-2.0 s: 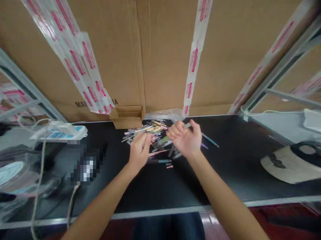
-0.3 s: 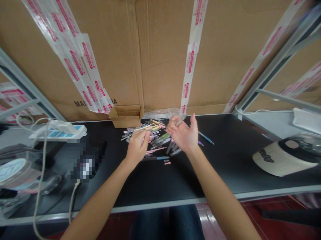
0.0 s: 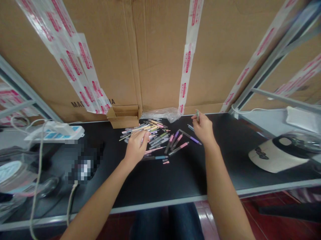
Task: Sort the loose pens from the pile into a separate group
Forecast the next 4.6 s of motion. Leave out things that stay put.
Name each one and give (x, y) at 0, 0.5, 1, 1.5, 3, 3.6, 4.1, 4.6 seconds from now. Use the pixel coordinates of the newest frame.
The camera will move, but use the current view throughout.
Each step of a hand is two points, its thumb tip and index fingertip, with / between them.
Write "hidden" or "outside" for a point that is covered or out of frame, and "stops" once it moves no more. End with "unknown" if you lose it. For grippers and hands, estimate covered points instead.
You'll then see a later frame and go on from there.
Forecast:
green-grip pen: (198, 117) (195, 127) (197, 131) (199, 136) stops
purple-grip pen: (191, 137) (191, 137) (186, 134) (166, 129) (141, 137) stops
left hand: (148, 134)/(151, 140) (150, 136)/(152, 140) (145, 132)/(147, 138) (155, 137)/(158, 133) (141, 125)/(145, 126) stops
right hand: (195, 120)/(191, 114) (195, 129)/(190, 125) (186, 134)/(185, 132) (168, 132)/(166, 130) (169, 137)/(162, 137) (163, 140)/(159, 142) stops

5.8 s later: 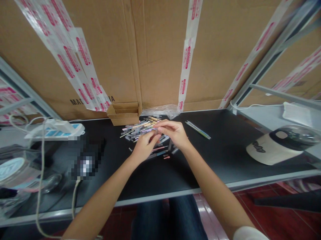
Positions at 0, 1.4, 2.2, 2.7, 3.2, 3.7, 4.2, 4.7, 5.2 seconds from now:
purple-grip pen: (150, 131) (143, 136) (148, 139) (150, 137) (151, 136) (149, 135) (148, 133) stops
lilac pen refill: hidden hidden (171, 109) (167, 112) (162, 115) (150, 128) (149, 126) stops
pink pen refill: (154, 150) (154, 150) (154, 150) (154, 150) (154, 150) (154, 150) (148, 165) (143, 156) (151, 153)
left hand: (159, 135)/(161, 139) (145, 124)/(149, 126) (152, 128)/(154, 131) (159, 135)/(161, 136) (159, 134)/(160, 139) (155, 130)/(157, 134) (153, 129)/(154, 135) (153, 129)/(155, 132) (153, 128)/(153, 137)
right hand: (158, 129)/(155, 127) (156, 132)/(153, 132) (166, 118)/(166, 117) (161, 124)/(161, 123) (157, 128)/(157, 126) (168, 158)/(159, 144) (160, 167)/(150, 160) (151, 157)/(145, 150) (168, 133)/(164, 136)

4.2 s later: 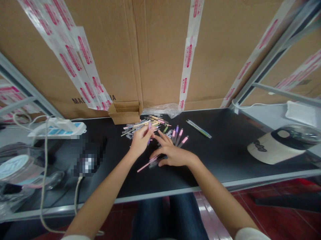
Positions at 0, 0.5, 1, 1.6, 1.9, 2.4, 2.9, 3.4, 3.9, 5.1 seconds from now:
purple-grip pen: (149, 132) (149, 131) (149, 131) (148, 131) (148, 131) (148, 131) (147, 131) (144, 130) stops
pink pen refill: (149, 163) (144, 155) (152, 151) stops
pink-grip pen: (183, 143) (183, 143) (183, 143) (183, 143) (183, 143) (183, 143) (183, 143) (199, 164) hidden hidden
left hand: (154, 128)/(155, 134) (154, 128)/(156, 130) (154, 127)/(154, 136) (153, 126)/(153, 133) (152, 126)/(155, 129) (158, 133)/(157, 128) (157, 131)/(155, 130) (154, 128)/(153, 128) stops
right hand: (161, 165)/(151, 159) (152, 155)/(146, 149) (169, 132)/(165, 135) (167, 134)/(165, 136) (166, 134)/(162, 135) (158, 134)/(161, 128) (165, 134)/(165, 130) (199, 164)/(198, 164) (158, 136)/(156, 136) (164, 140)/(163, 141)

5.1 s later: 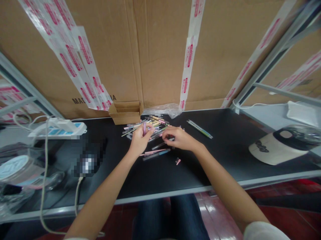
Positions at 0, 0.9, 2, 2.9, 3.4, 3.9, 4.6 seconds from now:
purple-grip pen: (145, 130) (147, 132) (149, 133) (146, 131) (144, 130) (146, 132) (152, 134)
blue-grip pen: (156, 155) (156, 155) (156, 155) (154, 162) (168, 167) stops
left hand: (154, 128)/(152, 129) (156, 130)/(156, 130) (157, 132)/(158, 130) (153, 129)/(153, 129) (151, 127)/(151, 127) (154, 129)/(154, 129) (158, 132)/(160, 129)
right hand: (165, 140)/(164, 142) (160, 136)/(160, 133) (160, 133)/(161, 131) (147, 156)/(145, 157) (157, 138)/(153, 136) (160, 133)/(162, 130) (159, 134)/(161, 134)

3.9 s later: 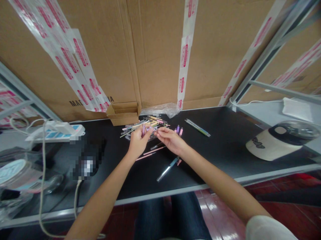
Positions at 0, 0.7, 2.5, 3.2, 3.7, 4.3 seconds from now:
purple-grip pen: (143, 132) (150, 134) (151, 132) (155, 135) (157, 138) (155, 143)
left hand: (151, 129)/(151, 129) (156, 132)/(158, 129) (155, 131)/(157, 127) (157, 135)/(160, 136) (164, 139)/(160, 137) (163, 137)/(162, 136)
right hand: (158, 133)/(160, 130) (156, 134)/(158, 134) (165, 127)/(165, 118) (167, 127)/(164, 126) (167, 129)/(164, 133) (167, 129)/(164, 132)

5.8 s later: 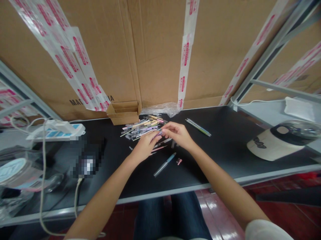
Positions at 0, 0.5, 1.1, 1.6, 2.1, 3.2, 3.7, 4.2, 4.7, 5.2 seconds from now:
left hand: (161, 136)/(165, 135) (160, 137)/(164, 131) (159, 138)/(161, 137) (161, 139)/(162, 137) (162, 140)/(162, 134) (161, 139)/(161, 138) (155, 137)/(156, 135) (155, 135)/(154, 134) (156, 135)/(155, 136) (155, 135)/(154, 133)
right hand: (162, 131)/(162, 131) (163, 131)/(164, 134) (162, 134)/(164, 136) (163, 132)/(168, 141) (162, 134)/(170, 142) (162, 134)/(166, 139) (164, 129)/(171, 139) (163, 130)/(165, 135) (164, 131)/(165, 132) (162, 128)/(170, 138)

